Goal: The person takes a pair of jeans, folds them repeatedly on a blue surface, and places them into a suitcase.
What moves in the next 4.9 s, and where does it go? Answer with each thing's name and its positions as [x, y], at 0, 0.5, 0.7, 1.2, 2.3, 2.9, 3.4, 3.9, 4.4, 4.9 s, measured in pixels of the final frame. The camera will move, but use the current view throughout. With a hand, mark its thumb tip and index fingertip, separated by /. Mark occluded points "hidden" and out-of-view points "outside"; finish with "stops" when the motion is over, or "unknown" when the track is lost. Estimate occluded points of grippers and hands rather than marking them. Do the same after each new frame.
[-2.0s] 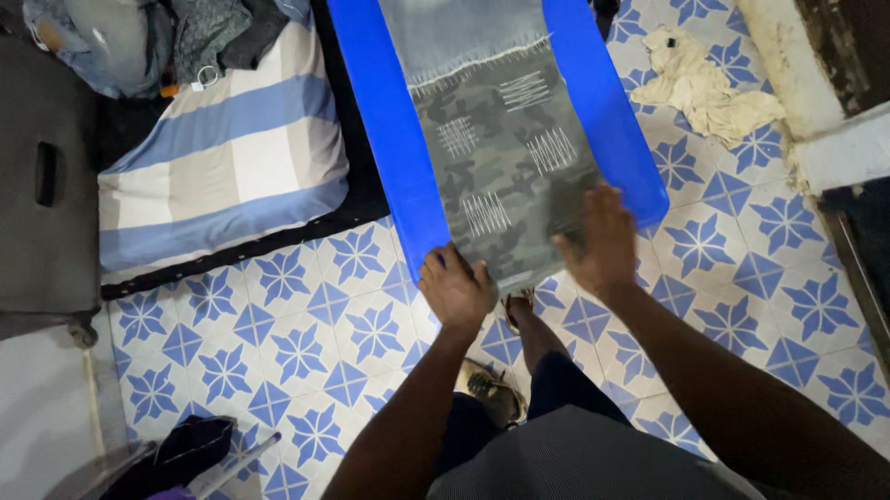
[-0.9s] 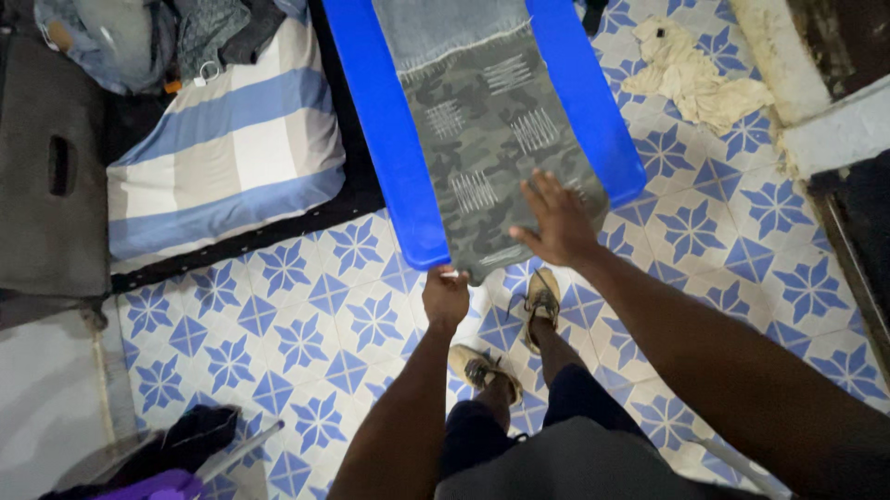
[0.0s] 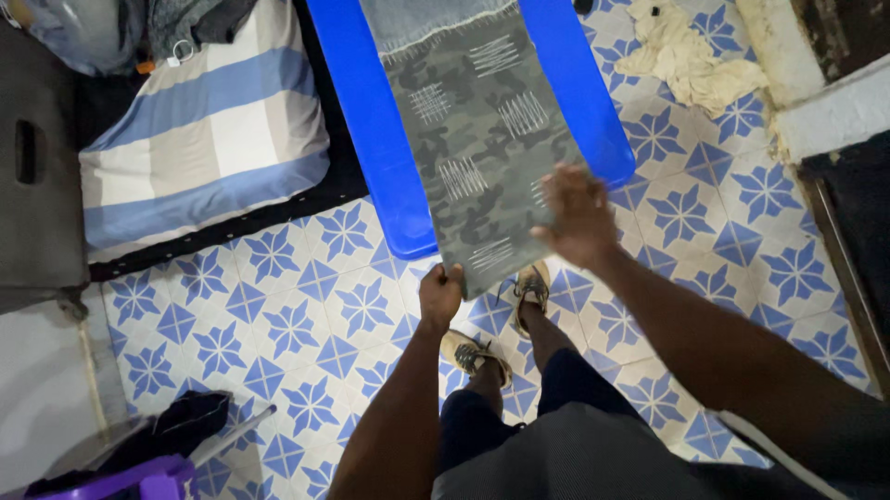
blue denim jeans with camouflage legs: [477, 118] [482, 126] [479, 122] [480, 123] [483, 121] [480, 123] [482, 114] [482, 115] [484, 123] [485, 101]
left hand: [458, 266]/[459, 272] [464, 271]/[458, 271] [463, 273]/[449, 270] [460, 275]/[455, 276] [462, 266]/[450, 270] [469, 269]/[450, 271] [472, 265]/[477, 268] [475, 270]/[483, 272] [495, 297]/[481, 263] [478, 257]/[467, 233]
right hand: [533, 225]/[553, 176] [572, 217]/[587, 216] [573, 216]/[592, 220] [596, 219]/[605, 225] [599, 230]/[612, 236] [578, 231]/[586, 221] [593, 226]/[596, 231] [608, 221]/[614, 210] [607, 260]/[604, 225] [615, 217]/[606, 196]

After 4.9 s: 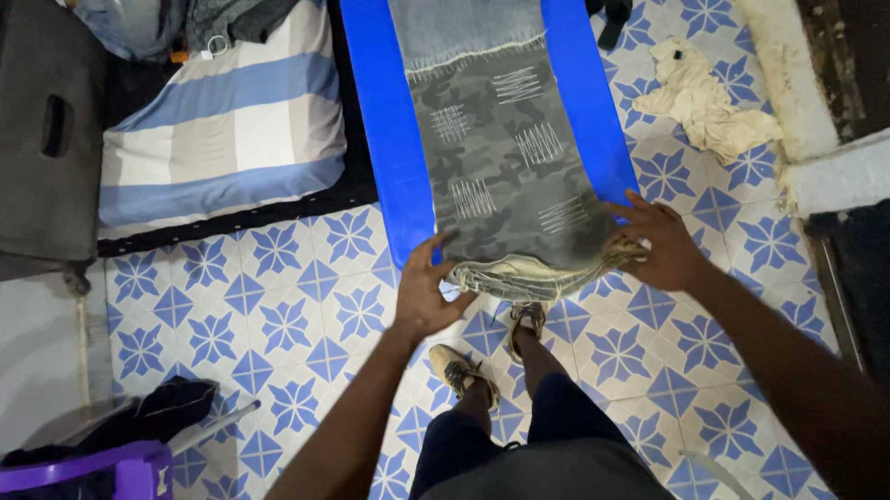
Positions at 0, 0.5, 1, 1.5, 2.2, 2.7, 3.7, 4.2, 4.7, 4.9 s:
blue denim jeans with camouflage legs: [494, 136] [478, 97] stops
left hand: [471, 290]/[462, 264] [444, 175]/[443, 180] [433, 166]/[425, 158] [419, 151]/[412, 145] [489, 177]/[459, 123] [489, 174]/[447, 116] [495, 179]/[448, 123] [486, 161]/[449, 120] [486, 159]/[450, 118] [484, 144]/[449, 112]
right hand: [614, 263]/[607, 241] [563, 122]/[573, 134] [558, 121]/[569, 121] [557, 114]/[569, 118] [492, 160]/[497, 121] [505, 145]/[540, 84] [498, 163]/[520, 108] [487, 163]/[495, 120] [508, 136]/[530, 84] [510, 128]/[537, 79]

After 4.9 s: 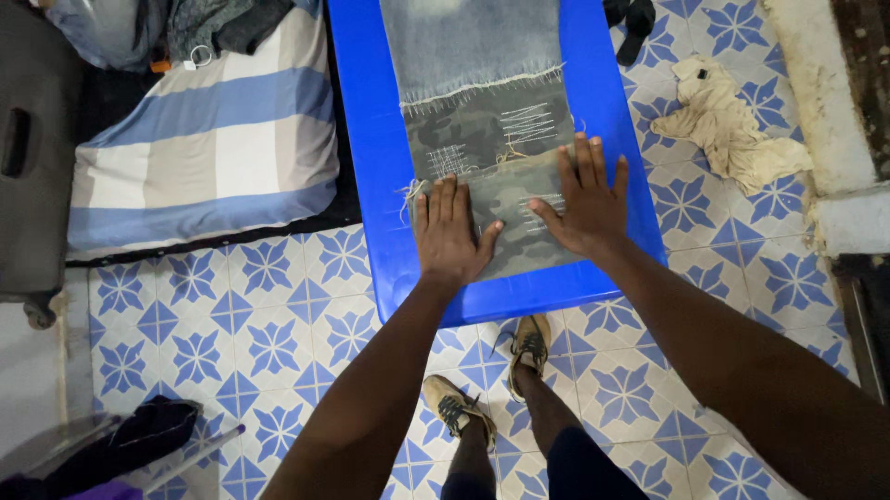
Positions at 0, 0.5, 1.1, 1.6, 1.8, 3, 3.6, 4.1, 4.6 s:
left hand: [498, 222]/[459, 180] [476, 105]/[457, 65] [477, 60]/[456, 38] [491, 46]/[452, 11] [480, 26]/[453, 14] [487, 15]/outside [488, 17]/outside [492, 28]/outside [514, 171]/[492, 132]
right hand: [529, 202]/[564, 146] [459, 103]/[481, 53] [491, 61]/[526, 22] [492, 31]/outside [493, 29]/outside outside outside [512, 57]/outside [503, 156]/[541, 92]

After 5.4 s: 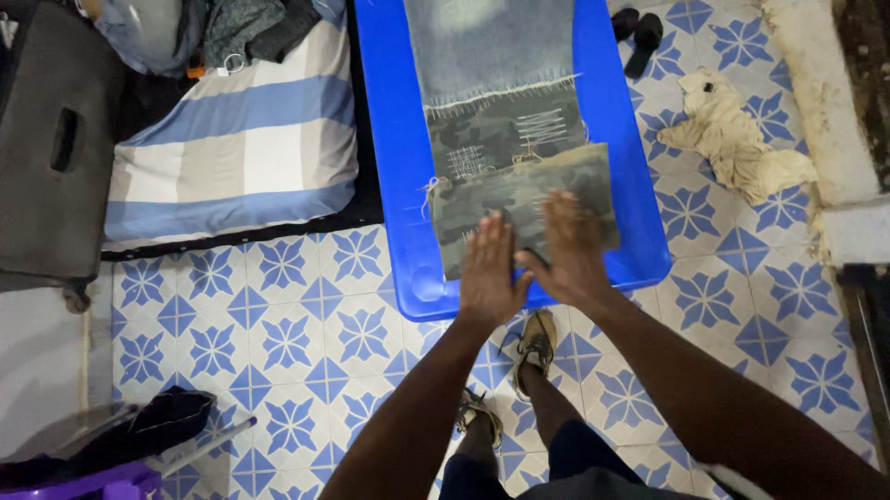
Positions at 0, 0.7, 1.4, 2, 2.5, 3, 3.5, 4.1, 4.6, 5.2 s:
blue denim jeans with camouflage legs: [503, 122] [501, 133] [505, 145] [513, 174] [511, 191] [516, 205] [509, 206] [522, 209] [515, 180] [522, 128]
left hand: [531, 268]/[499, 223] [466, 267]/[437, 271] [469, 306]/[456, 296] [463, 335]/[450, 319] [473, 340]/[451, 336] [469, 351]/[455, 352] [463, 353]/[474, 347] [455, 338]/[443, 322] [504, 260]/[512, 266] [469, 138]/[493, 159]
right hand: [521, 253]/[550, 199] [590, 239]/[625, 234] [597, 276]/[604, 265] [604, 319]/[608, 302] [598, 341]/[614, 292] [599, 354]/[616, 345] [568, 370]/[611, 325] [571, 366]/[543, 335] [564, 298]/[541, 276] [534, 130]/[544, 107]

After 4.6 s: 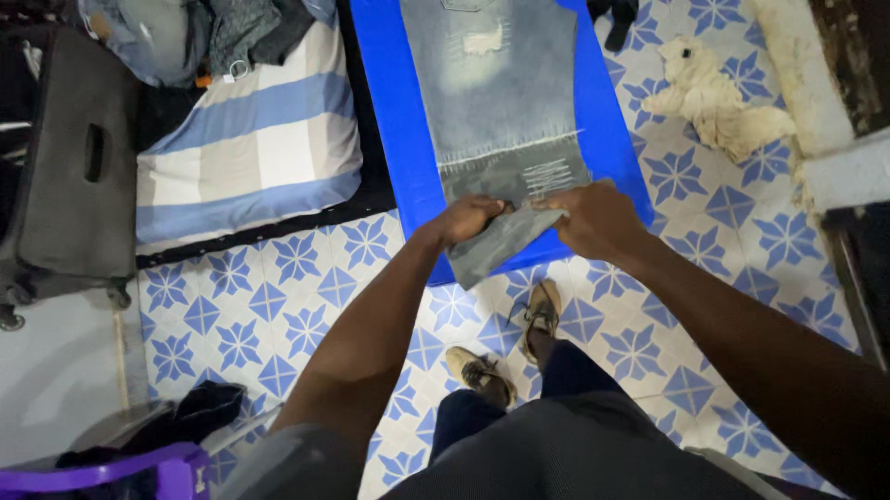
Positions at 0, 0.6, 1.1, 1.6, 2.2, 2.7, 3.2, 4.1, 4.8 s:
blue denim jeans with camouflage legs: [505, 136] [507, 75] [506, 45] [499, 51] [492, 41] [490, 35] [490, 31] [483, 22] [481, 16]
left hand: [500, 204]/[508, 211] [458, 93]/[481, 113] [441, 46]/[464, 59] [444, 56]/[449, 62] [441, 51]/[440, 56] [438, 42]/[440, 50] [441, 41]/[429, 59] [434, 41]/[429, 50] [459, 92]/[448, 102]
right hand: [557, 223]/[535, 207] [518, 76]/[525, 56] [516, 17]/[528, 9] [525, 10]/outside [537, 5]/outside outside [545, 8]/outside [541, 5]/outside [559, 69]/[569, 77]

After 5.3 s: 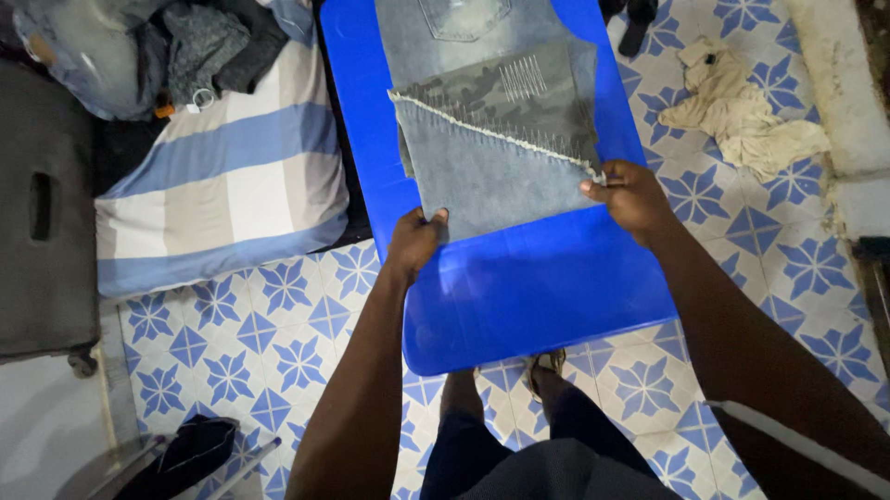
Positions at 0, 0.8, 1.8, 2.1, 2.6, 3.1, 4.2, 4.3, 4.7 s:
blue denim jeans with camouflage legs: [492, 108] [509, 172] [512, 209] [520, 214] stops
left hand: [444, 211]/[445, 215] [459, 292]/[454, 306] [452, 322]/[450, 334] [448, 322]/[431, 326] [526, 256]/[471, 210] [523, 253]/[469, 206] [505, 260]/[458, 205] [517, 261]/[478, 216] [544, 306]/[512, 252]
right hand: [581, 184]/[592, 189] [601, 269]/[609, 282] [607, 291]/[617, 305] [628, 279]/[648, 294] [511, 238]/[537, 179] [548, 219]/[591, 154] [559, 239]/[599, 181] [555, 248]/[599, 194] [537, 309]/[561, 254]

